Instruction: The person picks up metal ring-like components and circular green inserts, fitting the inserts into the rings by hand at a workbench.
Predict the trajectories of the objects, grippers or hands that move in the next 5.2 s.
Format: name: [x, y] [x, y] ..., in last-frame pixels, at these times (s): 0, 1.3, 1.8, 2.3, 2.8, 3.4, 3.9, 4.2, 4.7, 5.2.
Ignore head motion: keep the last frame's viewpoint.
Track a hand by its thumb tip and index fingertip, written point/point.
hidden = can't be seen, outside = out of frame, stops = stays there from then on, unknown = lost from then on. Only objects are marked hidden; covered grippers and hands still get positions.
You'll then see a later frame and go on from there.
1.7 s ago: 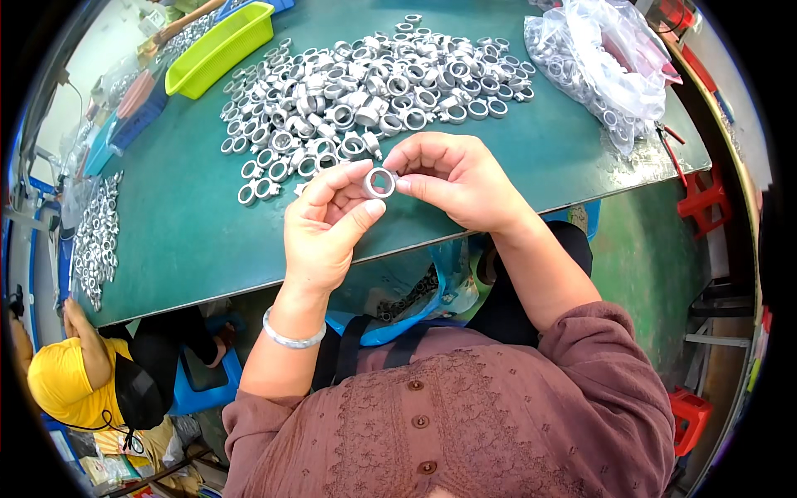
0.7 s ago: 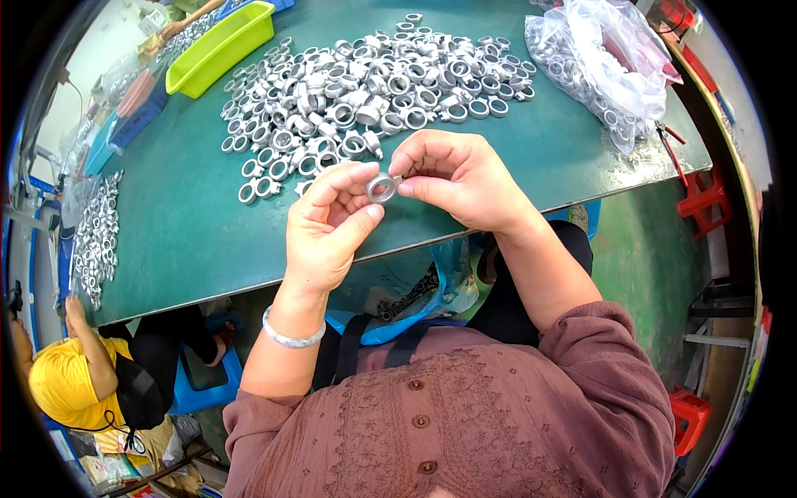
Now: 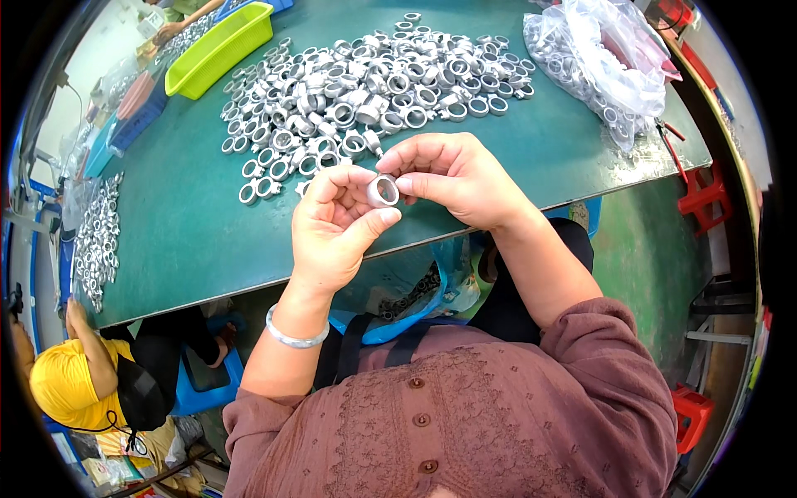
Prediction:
silver metal ring with tab: [384, 190] [387, 215] hidden hidden hidden hidden hidden hidden hidden hidden
silver metal ring with tab: [372, 143] [372, 143] [372, 143] [375, 143] [362, 171] [367, 183] [356, 189] [353, 188] [351, 192] [358, 188]
left hand: [395, 214]/[373, 176] [358, 203]/[360, 175] [309, 181]/[339, 166] [328, 178]/[346, 164] [341, 173]/[356, 160] [340, 174]/[365, 170] [333, 172]/[358, 170] [333, 170]/[358, 172] stops
right hand: [402, 181]/[383, 171] [405, 194]/[390, 185] [390, 188]/[383, 173] [381, 155]/[394, 149] [387, 172]/[389, 168] [390, 161]/[381, 171] [377, 199]/[363, 180] [376, 200]/[362, 184] [374, 207]/[357, 183] [381, 188]/[365, 174]

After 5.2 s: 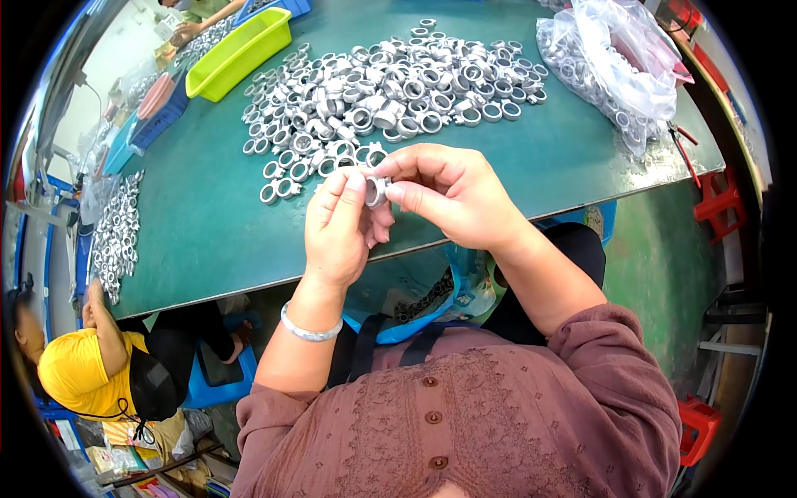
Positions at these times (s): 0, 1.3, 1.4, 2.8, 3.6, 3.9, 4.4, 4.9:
silver metal ring with tab: [374, 190] [386, 180] [387, 181] [336, 213] [339, 225] stops
silver metal ring with tab: hidden hidden hidden [360, 187] [364, 197] [372, 197] stops
left hand: [353, 175]/[379, 178] [384, 194]/[367, 153] [386, 200]/[371, 157] [363, 202]/[368, 179] [382, 212]/[364, 183] [380, 215]/[361, 181] [377, 215]/[362, 181] [379, 217]/[347, 171]
right hand: [396, 191]/[381, 177] [409, 177]/[399, 166] [410, 177]/[400, 166] [376, 201]/[351, 156] [387, 203]/[374, 180] [392, 196]/[381, 177] [392, 196]/[384, 181] [396, 207]/[389, 192]

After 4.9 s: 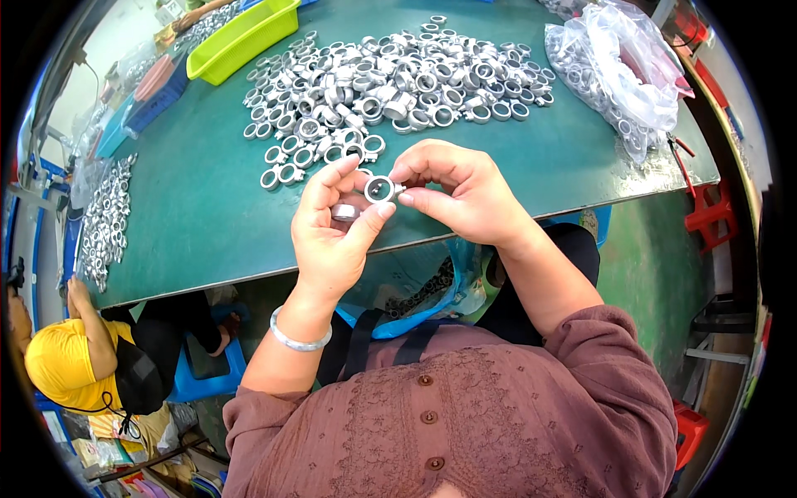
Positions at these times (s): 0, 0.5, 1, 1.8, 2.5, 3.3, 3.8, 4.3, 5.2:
silver metal ring with tab: hidden hidden [361, 181] [371, 189] [377, 209] [379, 200] [377, 210] [377, 291] [355, 282]
silver metal ring with tab: [374, 144] [374, 144] [374, 144] [374, 144] [374, 144] [374, 144] [374, 144] [375, 148] [361, 224]
left hand: [388, 207]/[357, 158] [388, 212]/[350, 158] [389, 288]/[400, 267] [377, 205]/[375, 176] [385, 226]/[370, 188] [377, 217]/[363, 184] [380, 226]/[349, 174] [362, 276]/[381, 256] [349, 226]/[352, 213]
right hand: [406, 197]/[400, 181] [406, 197]/[395, 183] [401, 190]/[396, 178] [401, 193]/[393, 178] [401, 207]/[389, 192] [406, 197]/[394, 184] [404, 205]/[385, 174] [393, 154]/[384, 147] [382, 231]/[368, 221]

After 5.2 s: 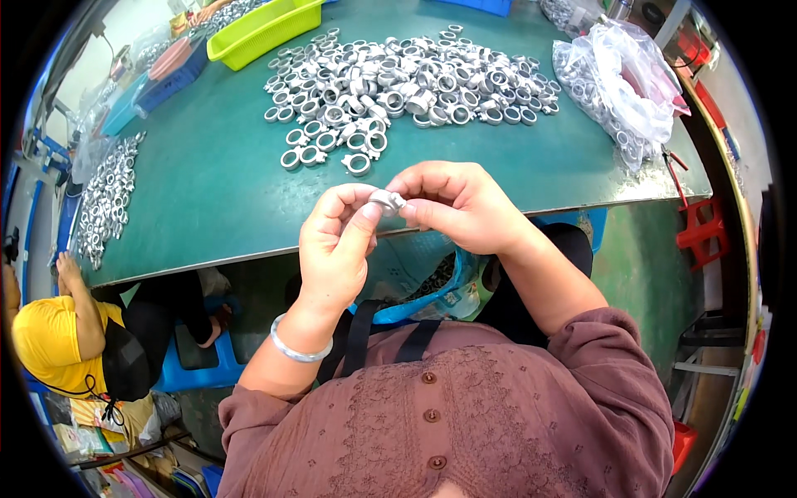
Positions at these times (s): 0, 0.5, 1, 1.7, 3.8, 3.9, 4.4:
silver metal ring with tab: [387, 200] [396, 201] [398, 200] [403, 201] stops
left hand: [374, 204]/[377, 193] [362, 196]/[382, 200] [370, 196]/[385, 202] [383, 204]/[407, 195] unknown
right hand: [405, 210]/[392, 200] [415, 196]/[400, 187] [418, 194]/[401, 186] [410, 178]/[394, 179] [424, 182]/[411, 178] [426, 182]/[413, 177] [428, 192]/[412, 179]

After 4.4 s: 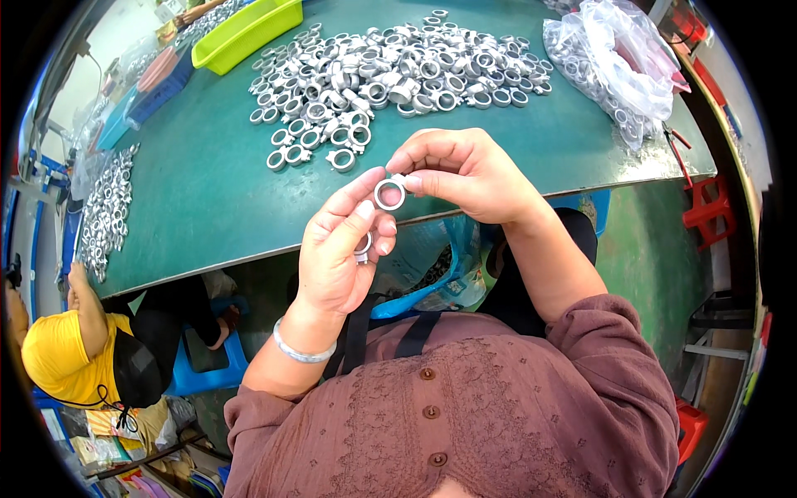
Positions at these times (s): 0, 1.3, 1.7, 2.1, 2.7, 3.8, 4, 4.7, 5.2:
silver metal ring with tab: [361, 136] [367, 140] [366, 178] [371, 198] [374, 200] [376, 207] [342, 203] [339, 215] [336, 223]
silver metal ring with tab: [342, 159] [342, 159] [342, 159] [342, 159] [342, 159] [342, 159] [342, 159] [335, 176] [365, 189]
left hand: [369, 203]/[379, 170] [401, 266]/[404, 243] [365, 212]/[339, 162] [379, 214]/[368, 175] [384, 213]/[363, 178] [386, 222]/[352, 165] [359, 212]/[333, 167] [341, 193]/[341, 165] [377, 205]/[360, 170]
right hand: [411, 184]/[394, 172] [384, 140]/[378, 123] [383, 181]/[383, 172] [389, 192]/[379, 181] [399, 195]/[383, 184] [401, 204]/[380, 176] [390, 178]/[374, 160] [360, 188]/[355, 179] [386, 189]/[374, 169]

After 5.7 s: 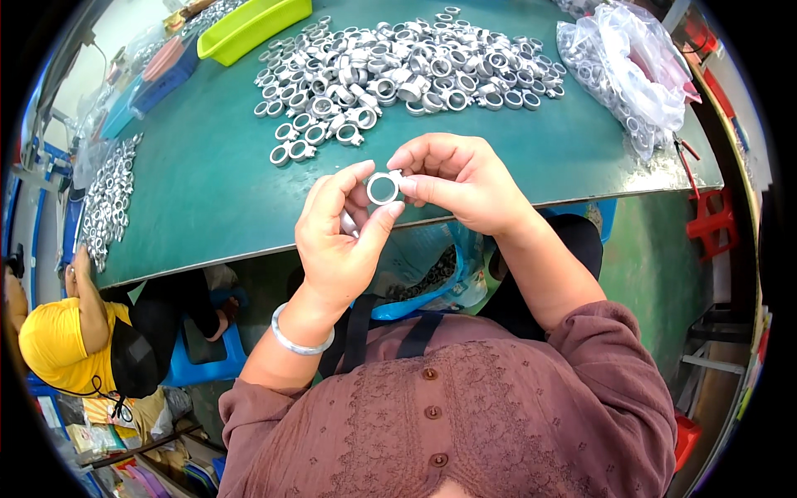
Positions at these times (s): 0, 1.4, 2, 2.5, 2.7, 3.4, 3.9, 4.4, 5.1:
silver metal ring with tab: [382, 188] [385, 182] [383, 193] [384, 226] [416, 261] hidden hidden hidden hidden
silver metal ring with tab: hidden hidden hidden hidden hidden [366, 145] [368, 183] [378, 190] [380, 187]
left hand: [389, 205]/[369, 168] [391, 209]/[379, 165] [386, 209]/[358, 156] [385, 234]/[373, 206] [409, 271]/[413, 250] [372, 227]/[361, 197] [375, 204]/[361, 161] [380, 204]/[371, 166] [386, 202]/[374, 172]
right hand: [407, 184]/[392, 166] [413, 176]/[402, 165] [413, 191]/[399, 177] [411, 174]/[399, 163] [389, 146]/[379, 126] [378, 152]/[378, 139] [385, 199]/[386, 184] [400, 191]/[387, 174] [406, 173]/[394, 175]

